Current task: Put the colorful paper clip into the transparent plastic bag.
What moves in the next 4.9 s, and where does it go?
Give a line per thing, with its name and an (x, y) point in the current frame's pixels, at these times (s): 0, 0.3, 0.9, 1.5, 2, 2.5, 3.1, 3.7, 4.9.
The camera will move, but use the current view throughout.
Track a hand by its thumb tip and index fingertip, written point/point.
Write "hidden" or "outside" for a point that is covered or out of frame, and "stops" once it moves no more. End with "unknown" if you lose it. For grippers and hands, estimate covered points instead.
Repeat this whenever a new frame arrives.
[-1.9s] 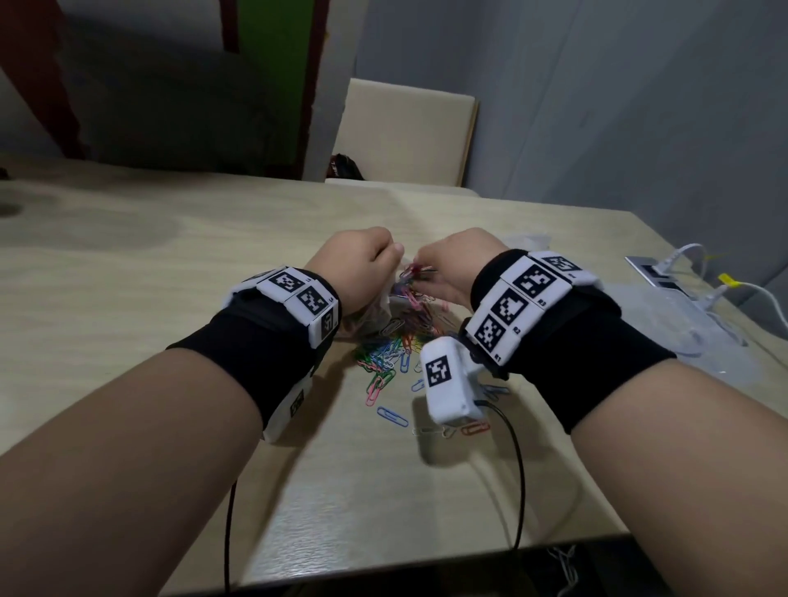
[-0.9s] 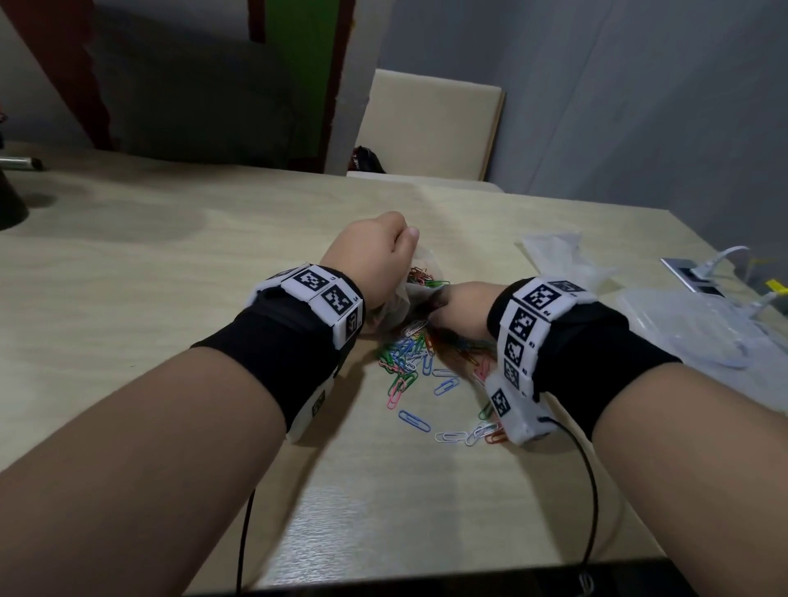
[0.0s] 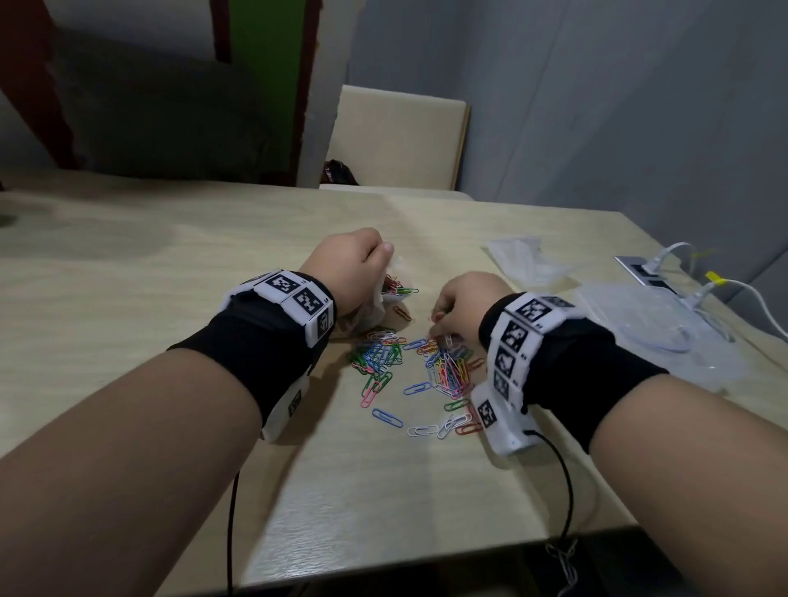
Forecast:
transparent plastic bag: (376, 305) (375, 306) (371, 299) (366, 282) (368, 284) (371, 300) (383, 311) stops
bunch of colorful paper clips: (419, 363) (387, 359) (387, 359) (387, 359) (372, 362) (389, 380) (438, 381) (438, 381) (428, 380)
left hand: (386, 238)/(374, 262) (387, 241)/(375, 264) (380, 222)/(374, 242) (358, 201)/(352, 223) (360, 205)/(355, 230) (387, 227)/(376, 250) (407, 240)/(396, 264) (403, 238)/(395, 261) (403, 242)/(390, 268)
right hand: (437, 325)/(442, 324) (413, 268)/(422, 263) (401, 257)/(395, 238) (393, 301)/(390, 293) (365, 371)/(361, 333) (390, 357)/(388, 347) (434, 296)/(443, 290) (424, 272)/(419, 262) (456, 349)/(448, 350)

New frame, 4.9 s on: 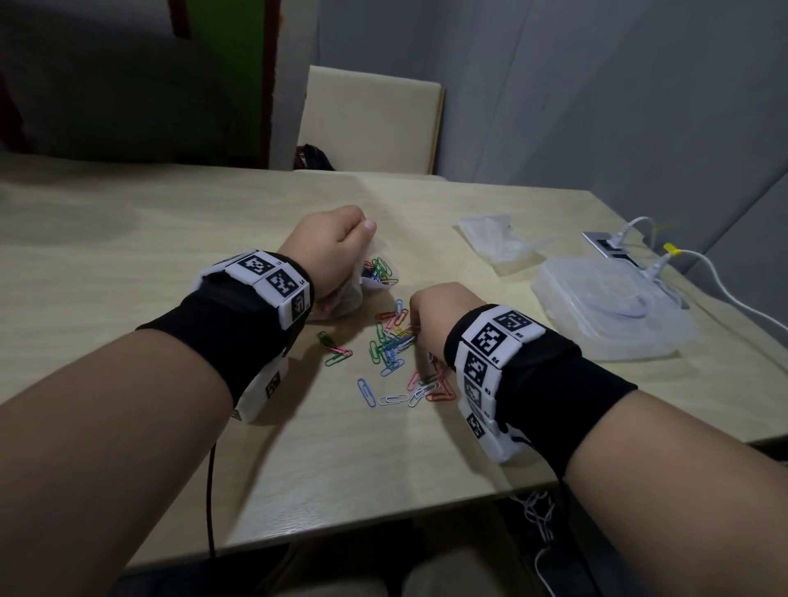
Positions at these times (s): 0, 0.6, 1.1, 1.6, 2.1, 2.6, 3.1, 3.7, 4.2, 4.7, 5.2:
transparent plastic bag: (356, 287) (353, 290) (353, 291) (350, 285) (351, 285) (352, 285) (344, 287) (352, 278) (345, 273) stops
bunch of colorful paper clips: (398, 351) (389, 345) (389, 345) (380, 351) (392, 356) (384, 349) (384, 349) (384, 349) (397, 358) (387, 355) (376, 356)
left hand: (369, 217)/(357, 243) (369, 217)/(358, 241) (366, 213)/(356, 237) (357, 205)/(348, 231) (360, 207)/(350, 233) (363, 210)/(354, 234) (357, 204)/(348, 228) (357, 205)/(346, 230) (343, 190)/(338, 214) (344, 193)/(336, 218) (335, 185)/(329, 209)
right hand: (425, 322)/(419, 324) (399, 251)/(404, 240) (397, 244)/(393, 249) (368, 364)/(379, 328) (395, 322)/(395, 315) (402, 265)/(406, 252) (375, 242)/(367, 236) (470, 333)/(462, 325) (439, 380)/(441, 353) (434, 357)/(435, 334) (397, 325)/(397, 321)

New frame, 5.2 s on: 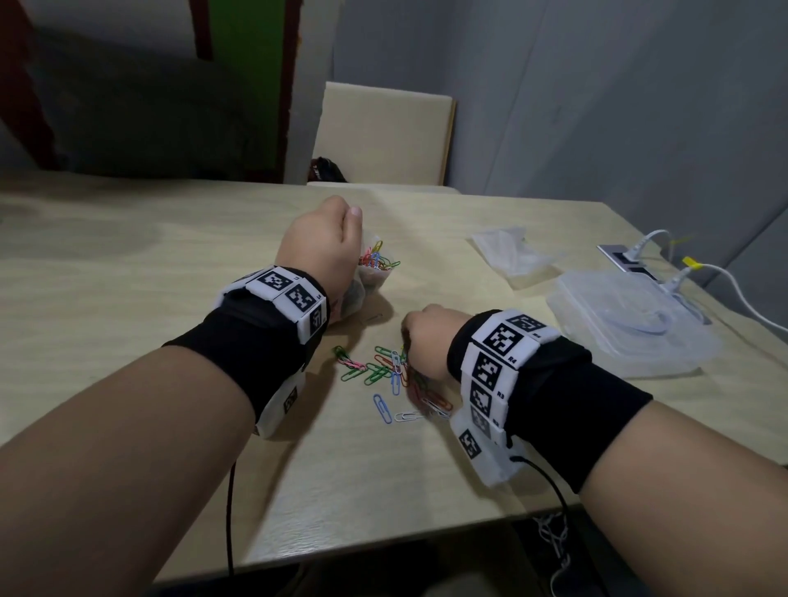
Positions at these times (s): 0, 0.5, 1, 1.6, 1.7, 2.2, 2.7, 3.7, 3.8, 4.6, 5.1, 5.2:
transparent plastic bag: (361, 284) (361, 284) (358, 281) (357, 275) (358, 279) (361, 293) (372, 299) (358, 308) (360, 307) (364, 291) stops
bunch of colorful paper clips: (392, 370) (374, 373) (360, 373) (368, 388) (384, 402) (409, 371) (396, 368) (377, 370) (377, 370) (377, 370) (381, 388) (382, 381)
left hand: (353, 202)/(347, 225) (354, 203)/(349, 228) (350, 197)/(344, 223) (342, 191)/(336, 218) (349, 198)/(342, 223) (371, 215)/(363, 236) (386, 228)/(377, 252) (382, 223)/(373, 245) (382, 222)/(372, 246) (362, 204)/(358, 229) (364, 210)/(359, 234) (364, 211)/(357, 236)
right hand: (413, 340)/(413, 335) (384, 350)/(382, 343) (377, 382)/(353, 357) (373, 375)/(360, 364) (390, 381)/(376, 374) (405, 420)/(435, 344) (420, 347)/(420, 342) (382, 258)/(378, 258) (383, 258)/(378, 260) (379, 334)/(377, 322) (385, 403)/(369, 370) (375, 397)/(373, 364)

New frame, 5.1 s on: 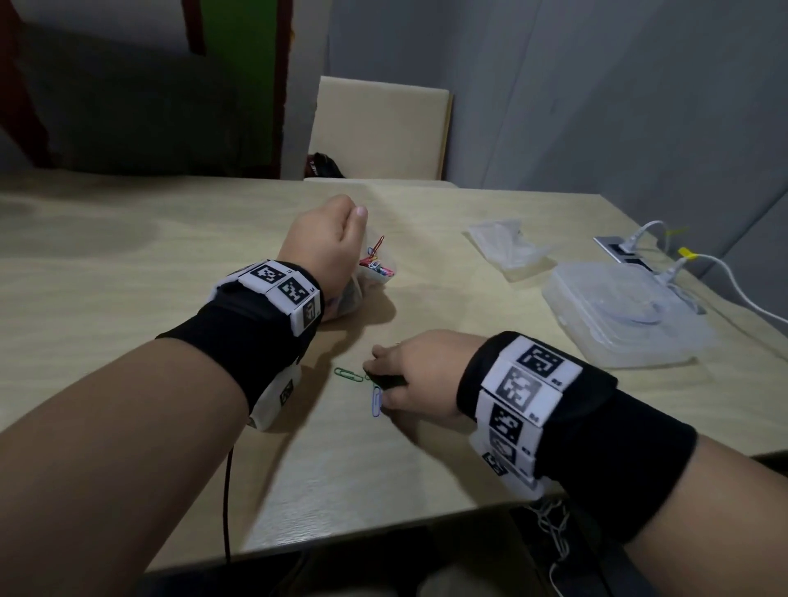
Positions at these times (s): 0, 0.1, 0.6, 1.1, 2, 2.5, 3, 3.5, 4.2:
transparent plastic bag: (357, 286) (357, 286) (359, 287) (359, 288) (364, 293) (371, 298) (366, 298) (364, 284) (364, 288)
bunch of colorful paper clips: (376, 380) (377, 373) (411, 373) (411, 371) (390, 368) (393, 369) (388, 367) (388, 367) (381, 372)
left hand: (357, 203)/(353, 227) (358, 204)/(351, 229) (363, 207)/(355, 234) (363, 209)/(357, 235) (375, 219)/(366, 245) (384, 224)/(373, 251) (376, 219)/(370, 244) (359, 204)/(353, 227) (362, 208)/(357, 231)
right hand: (380, 394)/(365, 363) (369, 389)/(369, 357) (402, 398)/(403, 368) (422, 374)/(438, 358) (412, 350)/(411, 340) (414, 344)/(412, 343) (390, 238)/(390, 257) (404, 345)/(409, 348) (391, 355)/(388, 356)

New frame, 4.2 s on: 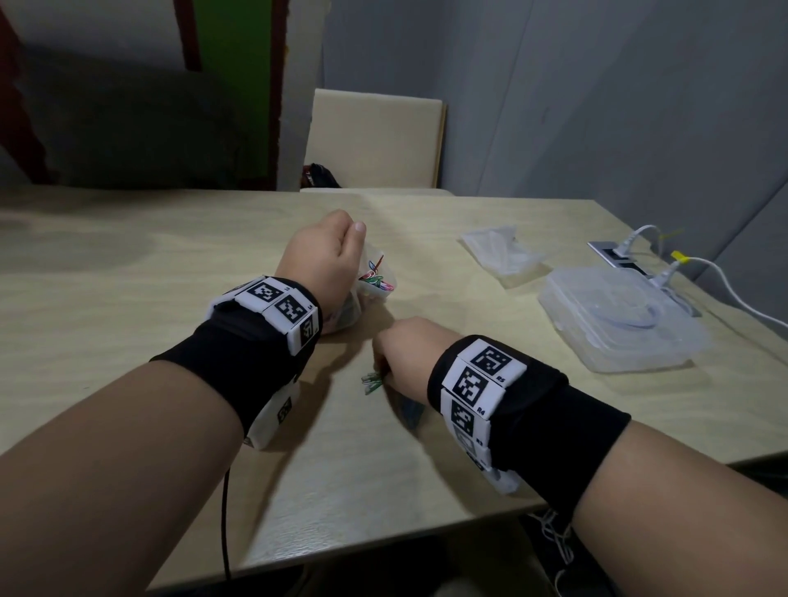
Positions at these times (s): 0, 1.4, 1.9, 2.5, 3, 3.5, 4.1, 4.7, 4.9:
bunch of colorful paper clips: (378, 382) (409, 381) (394, 370) (384, 370) (393, 362) (395, 362) (388, 371) (382, 369) (374, 366)
left hand: (356, 219)/(352, 242) (367, 227)/(358, 251) stops
right hand: (388, 364)/(386, 365) (404, 424)/(440, 374) (396, 396)/(408, 361) (397, 356)/(397, 354) (394, 361)/(406, 347) (405, 346)/(411, 340) (381, 270)/(381, 272) (378, 376)/(421, 366) (374, 368)/(390, 356)

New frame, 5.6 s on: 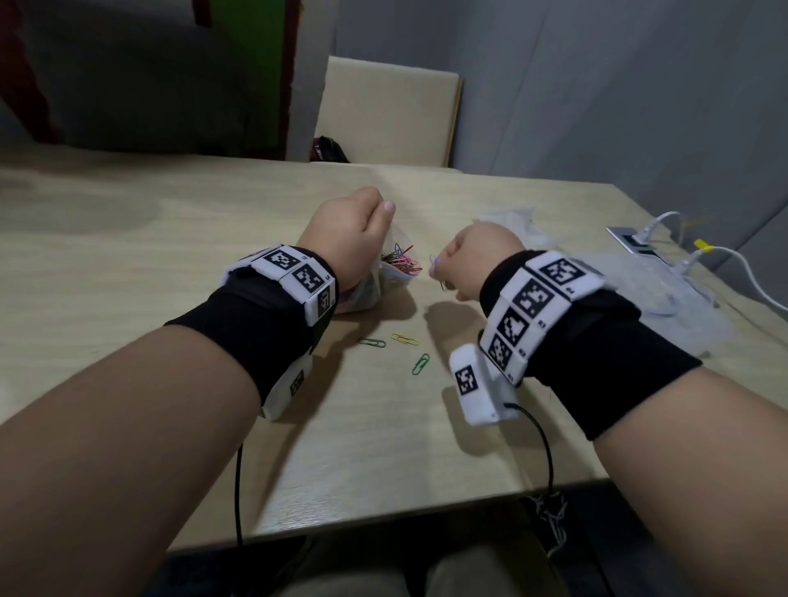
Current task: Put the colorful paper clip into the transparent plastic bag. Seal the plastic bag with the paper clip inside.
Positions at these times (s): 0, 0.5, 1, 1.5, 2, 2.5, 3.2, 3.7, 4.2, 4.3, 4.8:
transparent plastic bag: (379, 277) (378, 278) (377, 278) (379, 278) (378, 277) (374, 281) (407, 301) (459, 324) (525, 337) (526, 338) (504, 326)
bunch of colorful paper clips: (401, 347) (401, 347) (386, 343) (384, 341) (369, 344) (403, 260) (438, 270) (468, 318) (520, 355) (519, 356) (497, 345)
left hand: (387, 199)/(374, 224) (387, 200)/(375, 223) (388, 199)/(376, 223) (388, 199)/(377, 224) (387, 198)/(375, 224) (389, 200)/(376, 226) (432, 201)/(415, 236) (480, 222)/(461, 261) (532, 303)/(506, 277) (510, 287)/(502, 281) (449, 255)/(470, 242)
right hand: (427, 269)/(435, 265) (419, 323)/(432, 318) (396, 336)/(402, 329) (395, 337)/(410, 343) (381, 337)/(382, 332) (404, 268)/(415, 280) (464, 271)/(449, 247) (516, 286)/(488, 269) (571, 275)/(566, 275) (569, 273)/(567, 274) (572, 294)/(580, 272)

